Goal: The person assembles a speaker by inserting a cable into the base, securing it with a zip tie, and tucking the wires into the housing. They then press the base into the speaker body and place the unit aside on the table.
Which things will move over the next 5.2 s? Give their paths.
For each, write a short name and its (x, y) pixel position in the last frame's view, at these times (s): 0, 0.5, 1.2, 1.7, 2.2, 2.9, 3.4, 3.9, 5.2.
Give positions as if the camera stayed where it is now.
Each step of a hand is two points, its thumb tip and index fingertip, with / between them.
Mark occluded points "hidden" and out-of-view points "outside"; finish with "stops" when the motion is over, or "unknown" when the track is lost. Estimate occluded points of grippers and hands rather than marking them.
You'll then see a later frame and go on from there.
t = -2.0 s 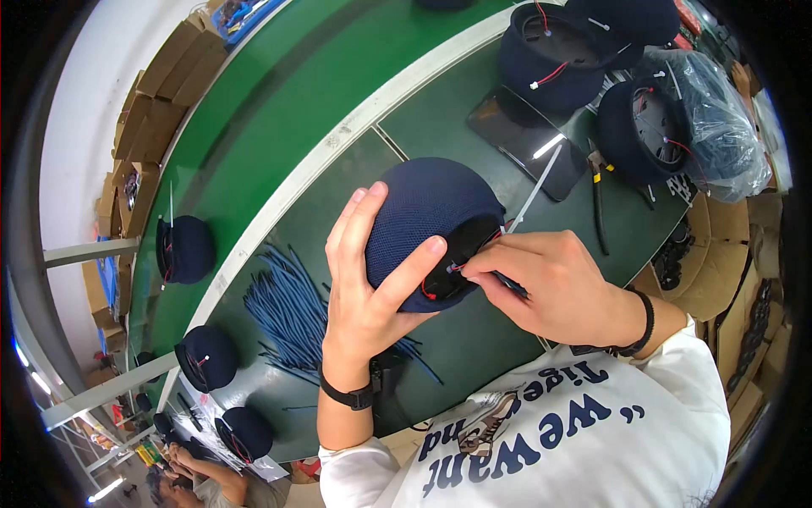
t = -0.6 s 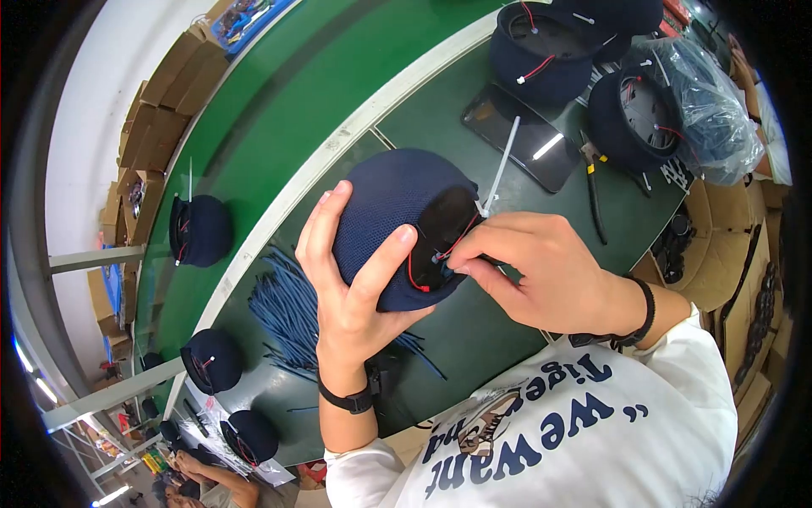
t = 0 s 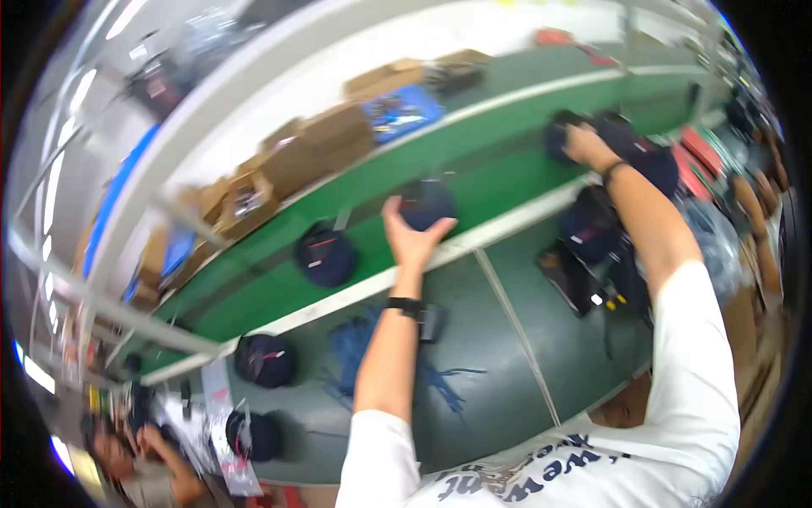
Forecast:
navy fabric speaker: (428, 206) (458, 189) stops
navy fabric speaker: (565, 137) (512, 178) (478, 307) (482, 294) (485, 286) (485, 285) (484, 286) (488, 285) (488, 293)
white zip tie: hidden (490, 133) (426, 340) (477, 353) (502, 330) (502, 330) (499, 330) (509, 331) (514, 334)
left hand: (448, 221)/(397, 197) (429, 278)/(397, 239) (401, 346)/(415, 320) (468, 347)/(472, 330) (484, 341)/(485, 336) (482, 340)/(484, 334) (482, 338)/(486, 331) (496, 336)/(506, 322) (493, 342)/(457, 266)
right hand: (566, 147)/(569, 130) (562, 194)/(554, 165) (511, 345)/(504, 335) (501, 337)/(496, 331) (516, 321)/(512, 322) (515, 326)/(513, 322) (510, 336)/(509, 326) (510, 338)/(513, 327) (554, 304)/(548, 287)

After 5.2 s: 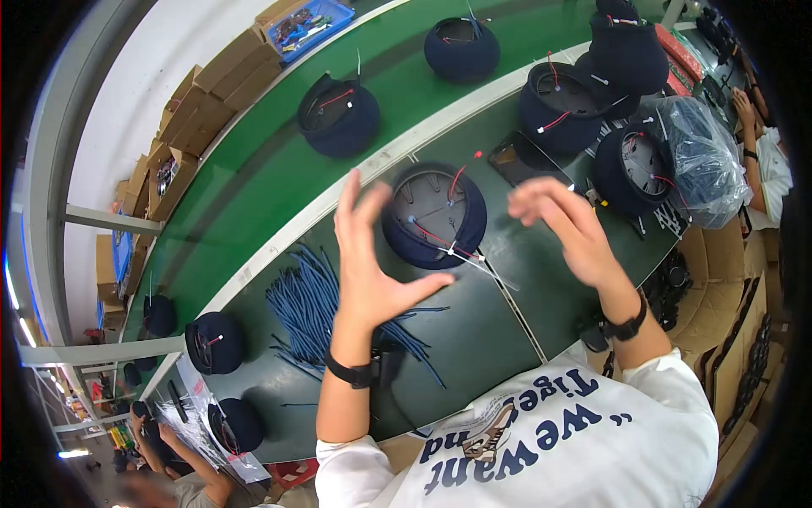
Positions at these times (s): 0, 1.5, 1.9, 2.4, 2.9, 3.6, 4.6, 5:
navy fabric speaker: (434, 215) (439, 221) (442, 219) (448, 222) (451, 220) (454, 223) (450, 201) (450, 201)
white zip tie: (480, 267) (479, 288) (482, 271) (477, 272) (489, 271) (512, 279) (521, 251) hidden
blue cable: hidden hidden hidden hidden hidden hidden (456, 291) (465, 252)
left hand: (453, 278)/(382, 185) (443, 270)/(418, 183) (448, 257)/(417, 186) (453, 273)/(432, 223) (460, 269)/(460, 259) (466, 276)/(417, 183) (419, 316)/(408, 303) (437, 243)/(441, 223)
right hand: (530, 219)/(518, 195) (467, 270)/(454, 163) (464, 252)/(465, 163) (494, 279)/(506, 244) (515, 294)/(522, 288) (484, 231)/(468, 165) (484, 257)/(436, 276) (515, 198)/(471, 198)

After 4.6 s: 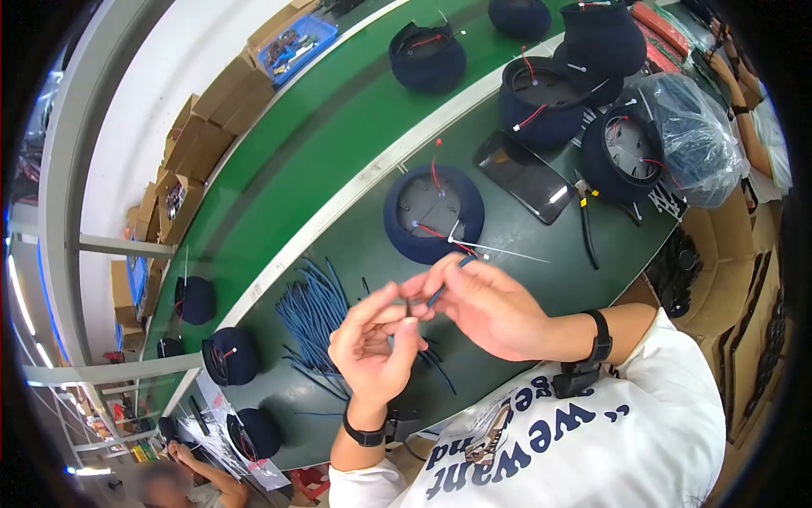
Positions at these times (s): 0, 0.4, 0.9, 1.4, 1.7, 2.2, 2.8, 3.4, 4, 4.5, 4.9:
navy fabric speaker: (434, 215) (434, 215) (434, 215) (457, 239) (451, 234) (444, 234) (439, 235) (438, 237) (426, 233) stops
white zip tie: (497, 250) hidden hidden hidden (528, 212) (522, 205) (520, 202) (523, 203) (513, 184) (516, 187) (513, 199)
blue cable: (438, 293) (441, 256) (441, 261) (502, 246) (499, 281) (493, 270) (491, 272) (490, 274) (463, 253) (463, 267) (463, 268)
left hand: (405, 319)/(394, 307) (417, 249)/(420, 230) (434, 249)/(406, 229) (469, 298)/(438, 206) (470, 277)/(435, 225) (464, 269)/(436, 234) (463, 271)/(437, 231) (465, 272)/(435, 231) (460, 265)/(416, 221) stops
right hand: (460, 259)/(417, 280) (482, 200)/(441, 204) (439, 243)/(422, 231) (486, 253)/(484, 244) (484, 278)/(479, 268) (477, 275)/(476, 266) (482, 277)/(481, 267) (476, 273)/(471, 262) (473, 261)/(471, 244) (483, 272)/(476, 254) (490, 277)/(471, 263)

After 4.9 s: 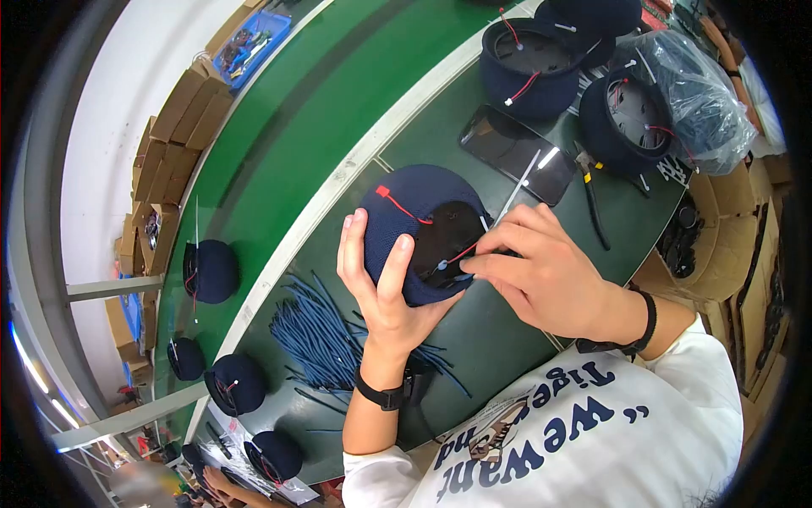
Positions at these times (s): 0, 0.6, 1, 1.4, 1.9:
navy fabric speaker: (422, 235) (403, 214) (416, 208) stops
navy fabric speaker: (400, 10) (400, 10) outside (357, 47) (396, 125)
navy fabric speaker: (211, 271) (211, 271) (211, 271) (217, 238) (313, 209)
white zip tie: (515, 190) (457, 151) (470, 153) stops
left hand: (456, 272)/(404, 235) (450, 251)/(343, 208) (260, 251)/(204, 250) (240, 238)/(189, 245) (360, 235)/(269, 189)
right hand: (496, 281)/(473, 270) outside outside (404, 12)/outside (471, 121)/(476, 91)

